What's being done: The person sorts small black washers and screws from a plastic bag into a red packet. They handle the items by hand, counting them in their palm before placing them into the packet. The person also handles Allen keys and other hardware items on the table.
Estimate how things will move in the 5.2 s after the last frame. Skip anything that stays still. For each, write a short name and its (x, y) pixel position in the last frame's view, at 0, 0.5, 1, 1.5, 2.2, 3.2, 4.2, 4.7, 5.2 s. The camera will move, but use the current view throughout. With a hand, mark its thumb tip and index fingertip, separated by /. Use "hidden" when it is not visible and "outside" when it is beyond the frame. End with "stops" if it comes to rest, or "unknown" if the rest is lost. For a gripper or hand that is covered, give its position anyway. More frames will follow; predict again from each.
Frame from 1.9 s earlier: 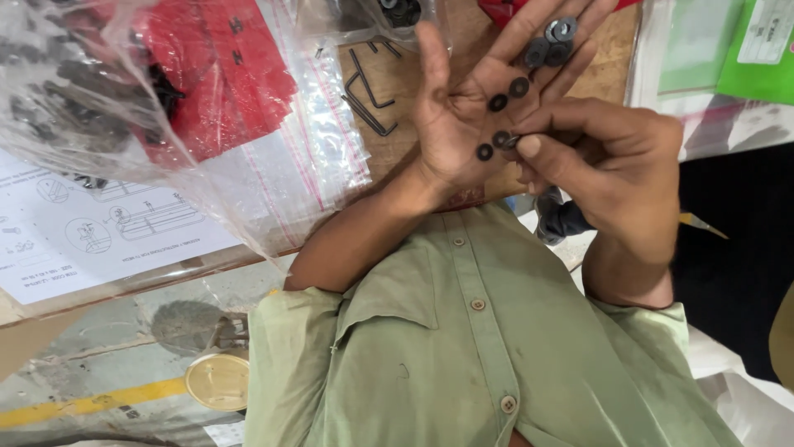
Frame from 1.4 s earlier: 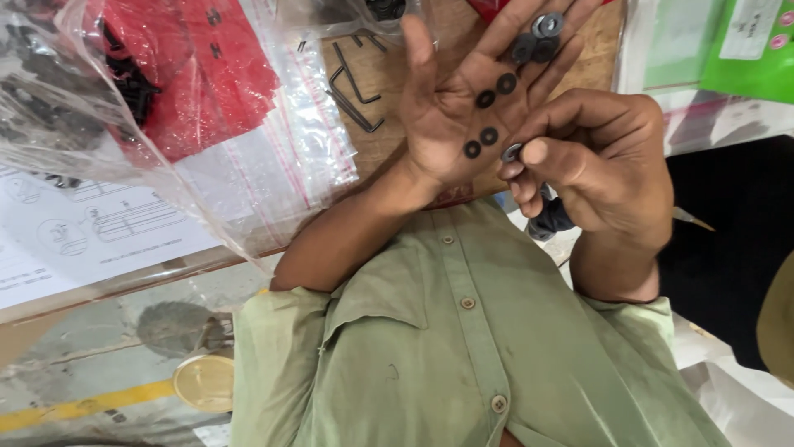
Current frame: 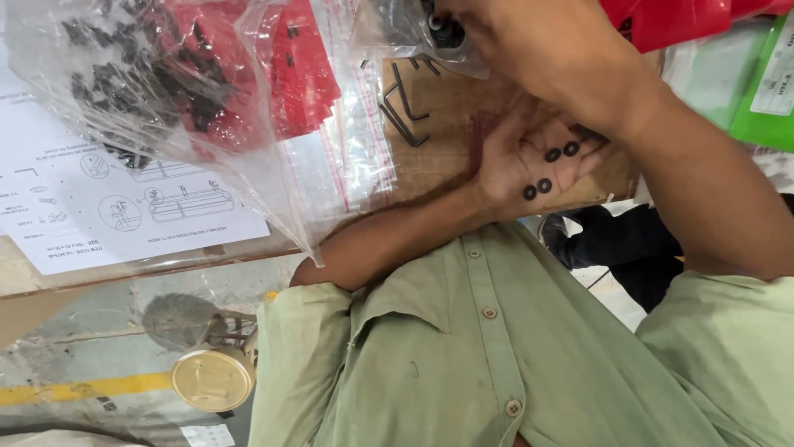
handful of black washers: (551, 170) (547, 165) (551, 168) (545, 162) (531, 162) (551, 139) (562, 136) (554, 140) (557, 143)
left hand: (527, 90)/(603, 103) (519, 91)/(599, 102) (541, 98)/(611, 99) (507, 84)/(576, 93) (506, 59)/(633, 61) (492, 55)/(618, 53) (490, 50)/(620, 57) (489, 52)/(629, 41) (492, 53)/(635, 44)
right hand: (459, 29)/(447, 7) (498, 52)/(481, 20) (456, 33)/(437, 18) (535, 86)/(527, 63) (569, 153)/(544, 121) (638, 138)/(629, 110) (600, 138)/(604, 119) (647, 139)/(656, 110) (656, 110)/(658, 79)

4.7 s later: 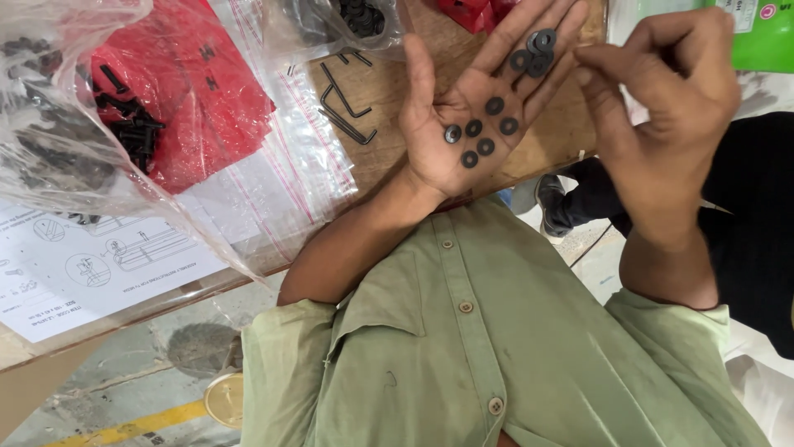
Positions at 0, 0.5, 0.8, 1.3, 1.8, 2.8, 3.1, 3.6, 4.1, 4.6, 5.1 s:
small black washer: hidden hidden hidden hidden hidden (577, 49) (576, 83) (553, 87) (580, 88) (585, 90) (602, 76)
right hand: (584, 96)/(582, 65) (582, 65)/(571, 33) (588, 52)/(586, 33) (561, 91)/(561, 70) (566, 78)/(568, 58) (577, 59)/(594, 39) (584, 87)/(595, 60) (556, 94)/(561, 64) (588, 95)/(596, 63) (595, 92)/(603, 69) (613, 77)/(617, 64)

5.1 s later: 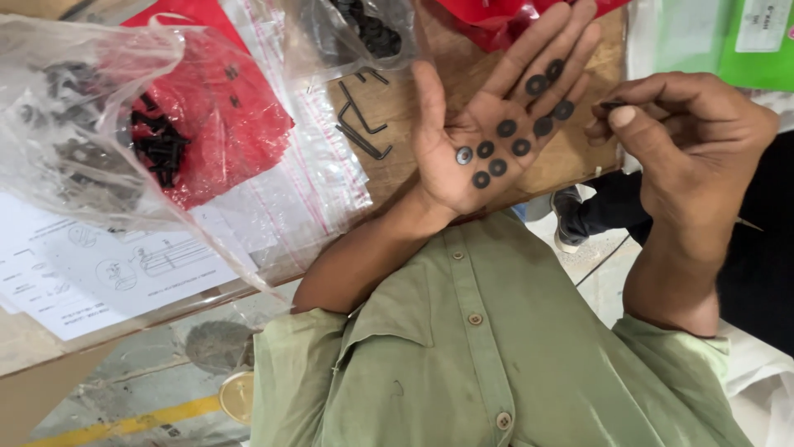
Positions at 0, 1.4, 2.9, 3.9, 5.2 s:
handful of black washers: (514, 132) (515, 134) (519, 146) (529, 144) (532, 146)
small black washer: (612, 106) (609, 116) hidden hidden outside
left hand: (413, 56)/(561, 13) (411, 55)/(560, 16) (470, 80)/(537, 78) (482, 72)/(555, 70) (474, 64)/(590, 44)
right hand: (623, 108)/(627, 94) (625, 113)/(624, 109) (384, 24)/(353, 17) (370, 30)/(368, 19) outside

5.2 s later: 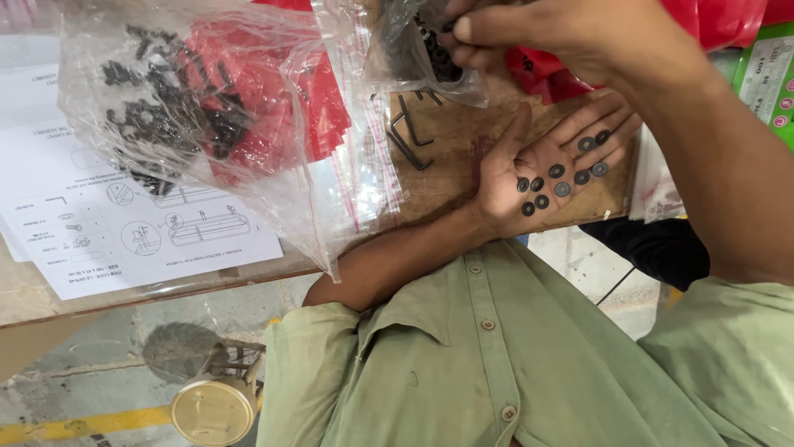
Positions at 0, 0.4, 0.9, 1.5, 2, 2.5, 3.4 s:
handful of black washers: (561, 176) (544, 187) (554, 166) stops
small black washer: (450, 24) (614, 110) (663, 135) (664, 132) (684, 123) (664, 128) (654, 129)
small black washer: hidden hidden (690, 158) (690, 155) (708, 144) (688, 149) (678, 153)
left hand: (522, 99)/(619, 100) (510, 107)/(579, 136) (509, 94)/(599, 91) (505, 90)/(600, 85) (503, 86)/(601, 85) (500, 86)/(603, 84) (509, 95)/(604, 89)
right hand: (477, 25)/(458, 20) (676, 104)/(652, 92) outside/(700, 109) outside/(700, 109) outside/(698, 105) outside/(681, 105) (791, 171)/(689, 118)

